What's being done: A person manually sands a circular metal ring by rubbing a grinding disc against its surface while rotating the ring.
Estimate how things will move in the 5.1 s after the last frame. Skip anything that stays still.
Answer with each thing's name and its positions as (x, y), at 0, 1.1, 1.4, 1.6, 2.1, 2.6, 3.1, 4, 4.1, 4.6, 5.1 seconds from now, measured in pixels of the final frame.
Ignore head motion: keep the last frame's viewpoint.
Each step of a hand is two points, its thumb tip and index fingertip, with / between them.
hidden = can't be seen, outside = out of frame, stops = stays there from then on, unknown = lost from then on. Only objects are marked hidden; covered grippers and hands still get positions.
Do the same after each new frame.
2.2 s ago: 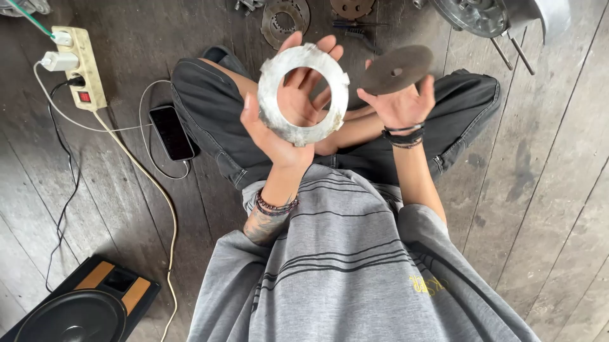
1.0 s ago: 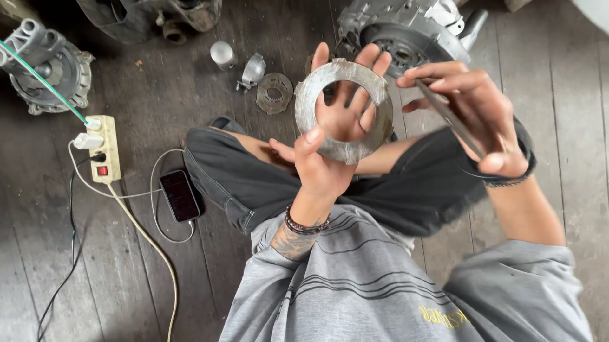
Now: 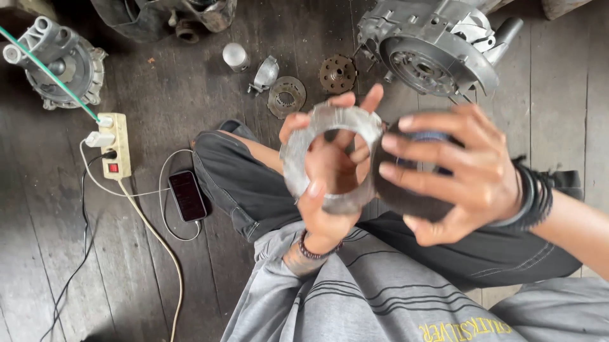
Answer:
dark grinding disc: (428, 164) (432, 152) (434, 168) (432, 174) (431, 174) (432, 172) (445, 166) (444, 163) (441, 169) (428, 180) (431, 179)
left hand: (328, 183)/(305, 119) (334, 182)/(331, 113) (328, 182)/(297, 117) (332, 174)/(297, 118) (331, 178)/(303, 113) (343, 179)/(314, 123) (327, 171)/(319, 114) (334, 198)/(317, 137) (329, 201)/(318, 140) (330, 202)/(300, 143) (316, 188)/(327, 103)
right hand: (404, 213)/(385, 168) (418, 198)/(395, 160) (423, 218)/(396, 180) (421, 223)/(393, 186) (420, 217)/(392, 179) (421, 220)/(394, 185) (425, 215)/(404, 169) (415, 205)/(396, 166) (415, 212)/(394, 174) (412, 219)/(388, 187) (417, 220)/(389, 185)

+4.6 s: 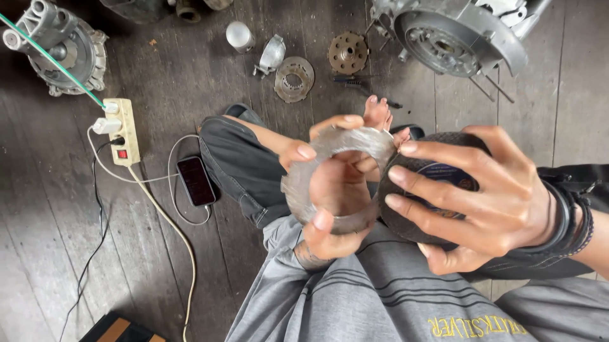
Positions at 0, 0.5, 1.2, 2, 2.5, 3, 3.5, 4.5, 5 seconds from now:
silver metal ring with tabs: (340, 181) (332, 166) (330, 196) (331, 193) (334, 196) (333, 200) (334, 196) (338, 166) (337, 161)
dark grinding disc: (440, 191) (443, 190) (442, 180) (441, 184) (443, 193) (444, 188) (437, 203) (455, 166) (454, 148)
left hand: (334, 216)/(304, 151) (320, 198)/(334, 103) (337, 252)/(282, 198) (319, 246)/(285, 177) (315, 255)/(296, 177) (309, 256)/(287, 180) (307, 252)/(294, 169) (300, 189)/(315, 124) (292, 179)/(312, 110)
right hand: (421, 232)/(397, 196) (426, 232)/(398, 194) (416, 229)/(396, 186) (413, 232)/(395, 190) (415, 237)/(396, 196) (417, 230)/(401, 193) (412, 246)/(389, 206) (425, 208)/(413, 168) (428, 186)/(416, 149)

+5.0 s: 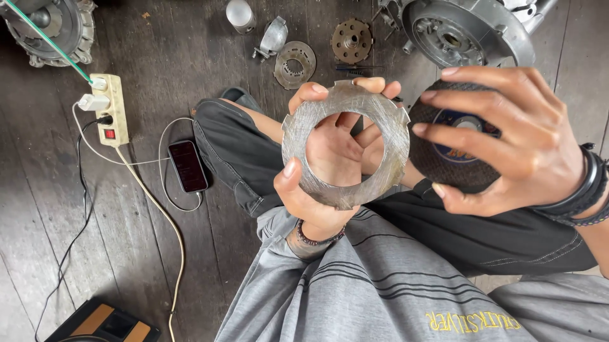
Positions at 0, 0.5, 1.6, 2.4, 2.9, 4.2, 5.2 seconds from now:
silver metal ring with tabs: (345, 145) (359, 140) (360, 122) (371, 123) (367, 126) (360, 132) (363, 132)
dark grinding disc: (464, 136) (510, 147) (500, 170) (448, 183) (457, 168) (460, 167) (448, 191)
left hand: (297, 163)/(321, 89) (297, 147)/(345, 64) (291, 128)/(345, 25) (328, 138)/(350, 72) (317, 142)/(337, 78) (312, 155)/(326, 94) (316, 160)/(329, 99)
right hand: (434, 174)/(425, 135) (561, 191)/(474, 115) (509, 243)/(454, 169) (425, 226)/(407, 183) (429, 221)/(414, 170) (434, 216)/(417, 168) (429, 236)/(408, 190)

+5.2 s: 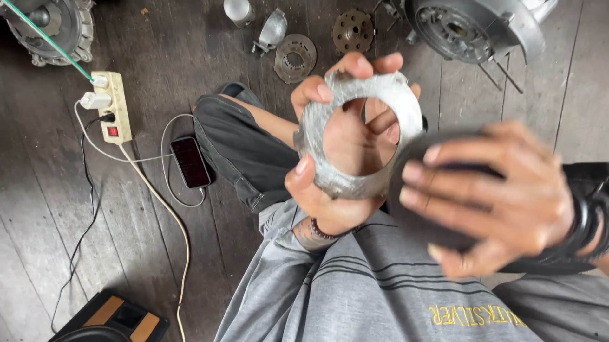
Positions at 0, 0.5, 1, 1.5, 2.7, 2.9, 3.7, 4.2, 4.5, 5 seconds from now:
silver metal ring with tabs: (360, 135) (360, 134) (353, 144) (361, 134) (331, 144) (329, 146) (339, 147) (336, 145) (338, 150) (346, 152)
dark grinding disc: (451, 193) (461, 160) (454, 177) (446, 191) (449, 183) (449, 177) (452, 182) (452, 178) (458, 158) (465, 151)
left hand: (311, 164)/(325, 100) (322, 161)/(329, 90) (338, 192)/(311, 110) (348, 177)/(318, 103) (348, 184)/(290, 156) (352, 183)/(287, 166) (344, 195)/(292, 166) (323, 199)/(324, 126) (334, 188)/(297, 146) (338, 193)/(305, 150)
right hand: (431, 238)/(410, 192) (435, 216)/(416, 159) (434, 231)/(410, 176) (430, 244)/(403, 194) (425, 242)/(403, 180) (426, 235)/(405, 174) (431, 241)/(408, 182) (430, 227)/(407, 177) (435, 212)/(413, 160) (433, 206)/(418, 152)

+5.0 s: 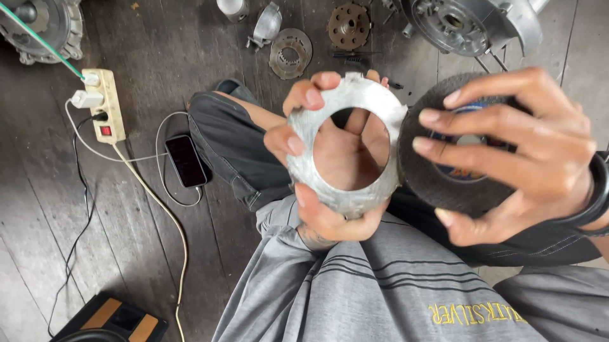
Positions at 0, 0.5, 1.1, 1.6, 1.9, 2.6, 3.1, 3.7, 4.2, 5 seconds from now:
silver metal ring with tabs: (347, 146) (350, 145) (335, 146) (352, 127) (350, 124) (351, 128) (348, 132) (353, 126) (352, 132) (328, 147)
dark grinding disc: (468, 144) (466, 138) (453, 179) (450, 177) (460, 147) (471, 137) (464, 151) (461, 162) (466, 140) (446, 179)
left hand: (340, 188)/(305, 144) (350, 167)/(309, 128) (307, 189)/(281, 150) (302, 139)/(313, 94) (306, 135)/(315, 88) (316, 136)/(318, 89) (301, 140)/(312, 101) (306, 139)/(319, 90) (313, 145)/(318, 97) (343, 192)/(286, 155)
right hand: (435, 201)/(420, 145) (432, 197)/(417, 139) (425, 231)/(405, 182) (430, 230)/(406, 181) (435, 200)/(413, 152) (442, 192)/(424, 140) (435, 204)/(417, 151) (438, 209)/(412, 166) (439, 196)/(418, 144) (431, 238)/(404, 184)

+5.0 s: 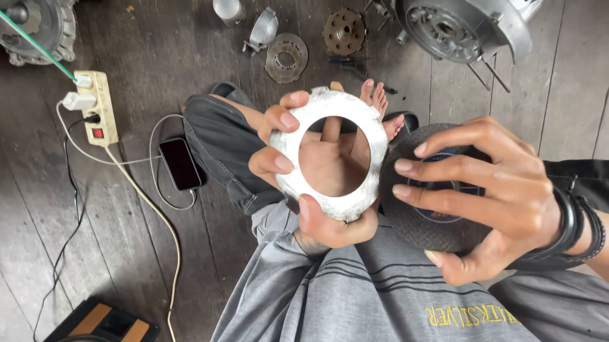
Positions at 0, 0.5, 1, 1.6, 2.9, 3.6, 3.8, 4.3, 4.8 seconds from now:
silver metal ring with tabs: (330, 155) (334, 145) (343, 140) (355, 154) (370, 137) (356, 133) (356, 127) (350, 149) (328, 126)
dark grinding disc: (445, 188) (442, 192) (441, 174) (468, 127) (526, 110) (469, 134) (443, 158) (438, 169) (414, 163)
left hand: (344, 199)/(289, 162) (323, 181)/(341, 94) (332, 179)/(299, 126) (381, 150)/(320, 133) (308, 149)/(335, 47) (299, 117)/(349, 52) (302, 102)/(351, 39) (307, 129)/(366, 67) (283, 118)/(321, 43)
right hand: (430, 246)/(404, 193) (429, 252)/(398, 196) (424, 223)/(399, 174) (435, 184)/(427, 123) (514, 179)/(484, 99) (437, 182)/(425, 135) (421, 205)/(400, 161) (407, 213)/(395, 159) (380, 210)/(370, 163)

